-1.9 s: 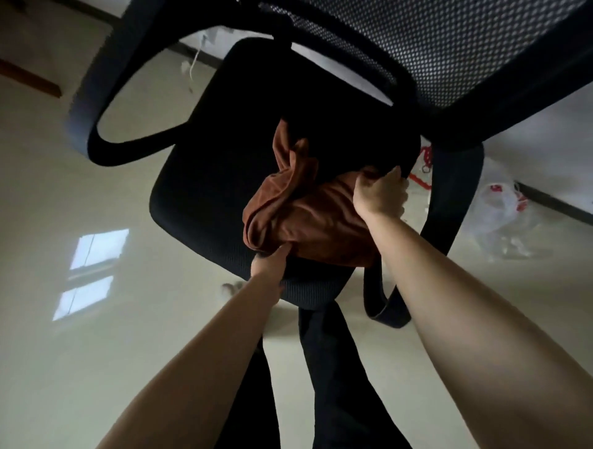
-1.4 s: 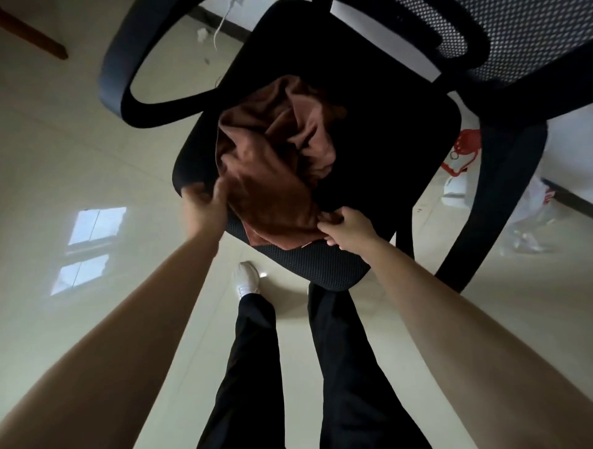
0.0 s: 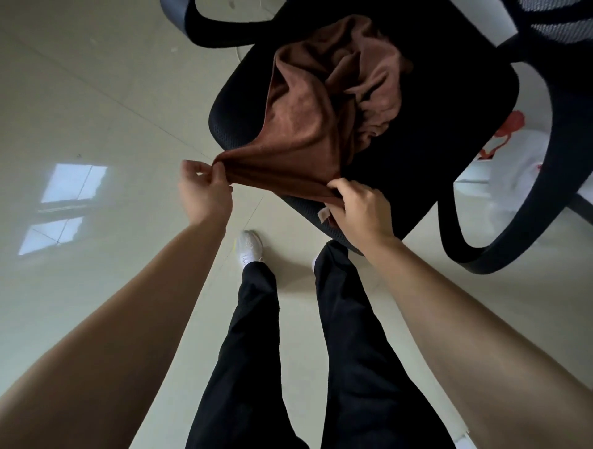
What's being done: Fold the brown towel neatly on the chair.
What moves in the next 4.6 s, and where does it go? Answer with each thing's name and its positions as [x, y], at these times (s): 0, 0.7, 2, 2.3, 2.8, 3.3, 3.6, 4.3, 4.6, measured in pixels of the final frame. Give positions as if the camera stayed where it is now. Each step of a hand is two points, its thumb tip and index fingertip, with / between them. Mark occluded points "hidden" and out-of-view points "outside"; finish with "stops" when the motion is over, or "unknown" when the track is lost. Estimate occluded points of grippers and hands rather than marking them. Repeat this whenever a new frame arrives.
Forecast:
brown towel: [320, 111] hidden hidden hidden hidden hidden hidden [288, 233] [332, 187]

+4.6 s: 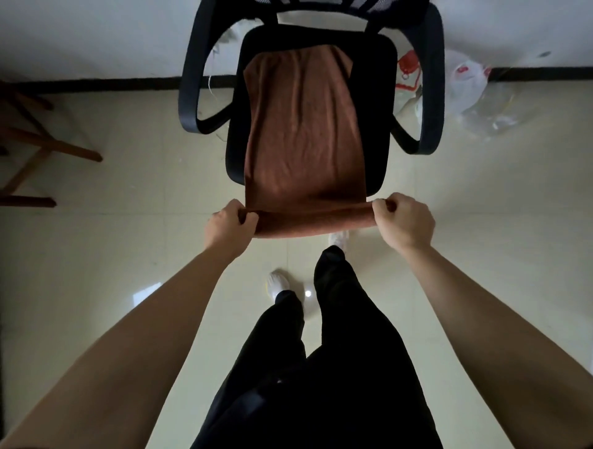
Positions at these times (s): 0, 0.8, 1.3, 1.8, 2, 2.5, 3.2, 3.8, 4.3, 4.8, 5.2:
brown towel: [304, 144] [303, 105] [303, 105] [303, 101] [302, 104] [308, 115] [298, 111] [305, 35] [309, 140] [308, 154] [308, 134]
left hand: [249, 214]/[245, 219] [238, 60]/[237, 69] [248, 52]/[241, 74] [258, 50]/[244, 50] [266, 67]/[259, 56] [265, 95]/[258, 89] [241, 76]/[239, 68] [195, 18]/[193, 4] [258, 189]/[252, 182] [254, 195]/[250, 198] [251, 113]/[251, 117]
right hand: [382, 202]/[386, 217] [359, 40]/[362, 46] [339, 40]/[355, 63] [345, 47]/[350, 49] [342, 72]/[341, 63] [351, 72]/[350, 64] [339, 67]/[347, 59] outside [368, 180]/[382, 178] [367, 189]/[376, 189] [356, 102]/[359, 109]

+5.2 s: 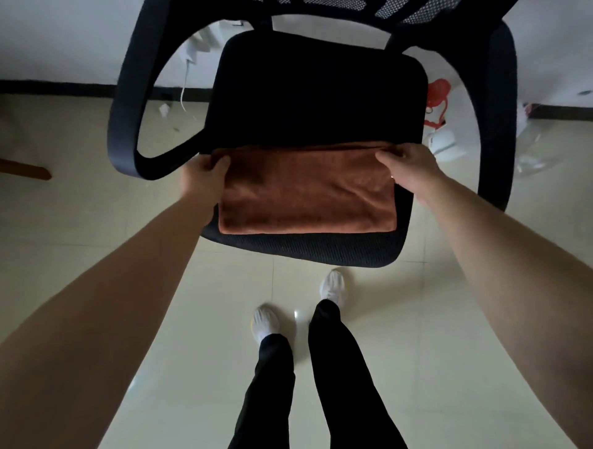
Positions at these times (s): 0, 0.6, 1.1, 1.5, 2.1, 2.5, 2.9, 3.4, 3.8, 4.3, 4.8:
brown towel: [306, 189] [314, 183] [307, 185] [314, 186] [266, 182] [262, 184] [263, 186] [267, 185] [266, 184] [265, 181] [290, 189]
left hand: [226, 156]/[227, 161] [259, 155]/[224, 136] [327, 199]/[305, 156] [291, 204]/[275, 169] [185, 175]/[206, 178] [223, 190]/[221, 193] [243, 226]/[223, 194] [260, 225]/[236, 152] [242, 167]/[242, 180] [249, 169]/[245, 167] [251, 188]/[253, 176]
right hand: [376, 150]/[378, 159] [381, 142]/[403, 155] [368, 178]/[382, 191] [375, 174]/[381, 181] [231, 204]/[238, 173] [292, 184]/[298, 160] [278, 212]/[295, 168] [284, 214]/[296, 150] [314, 159]/[307, 164] [299, 146]/[298, 165] [315, 185]/[309, 181]

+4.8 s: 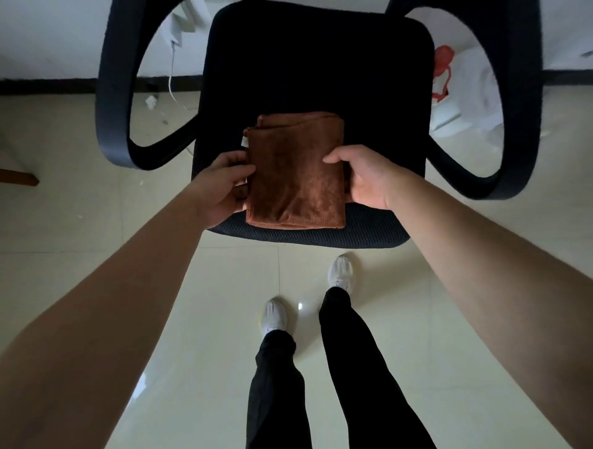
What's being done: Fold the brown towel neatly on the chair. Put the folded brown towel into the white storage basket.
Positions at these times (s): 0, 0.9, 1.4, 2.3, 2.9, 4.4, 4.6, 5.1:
brown towel: [296, 171] hidden hidden hidden hidden outside outside outside

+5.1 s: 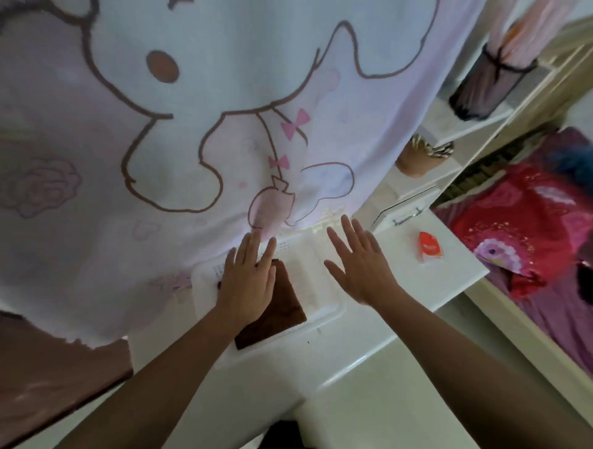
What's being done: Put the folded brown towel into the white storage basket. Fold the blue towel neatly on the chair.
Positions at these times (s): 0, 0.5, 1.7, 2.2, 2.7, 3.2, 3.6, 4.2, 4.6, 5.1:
left hand: [274, 266]/[270, 240] outside unknown
right hand: [327, 259]/[333, 227] outside unknown

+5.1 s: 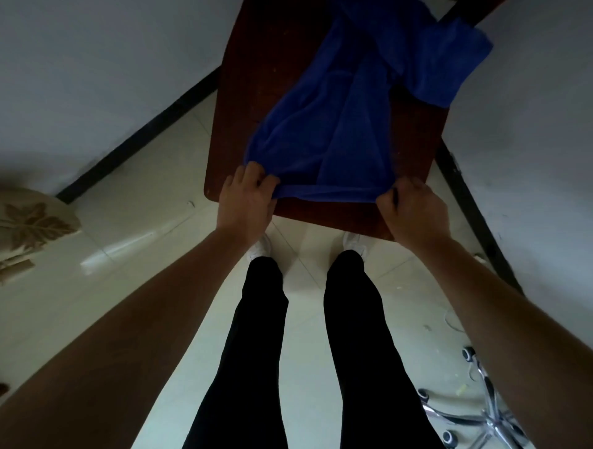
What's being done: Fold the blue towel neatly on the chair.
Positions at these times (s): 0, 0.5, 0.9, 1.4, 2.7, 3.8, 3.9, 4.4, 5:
blue towel: [352, 111] [377, 86] hidden hidden hidden [312, 203] [313, 181] [316, 147] [321, 135]
left hand: [268, 199]/[267, 185] [231, 153]/[217, 148] unknown
right hand: [390, 190]/[397, 199] [508, 141]/[506, 144] unknown

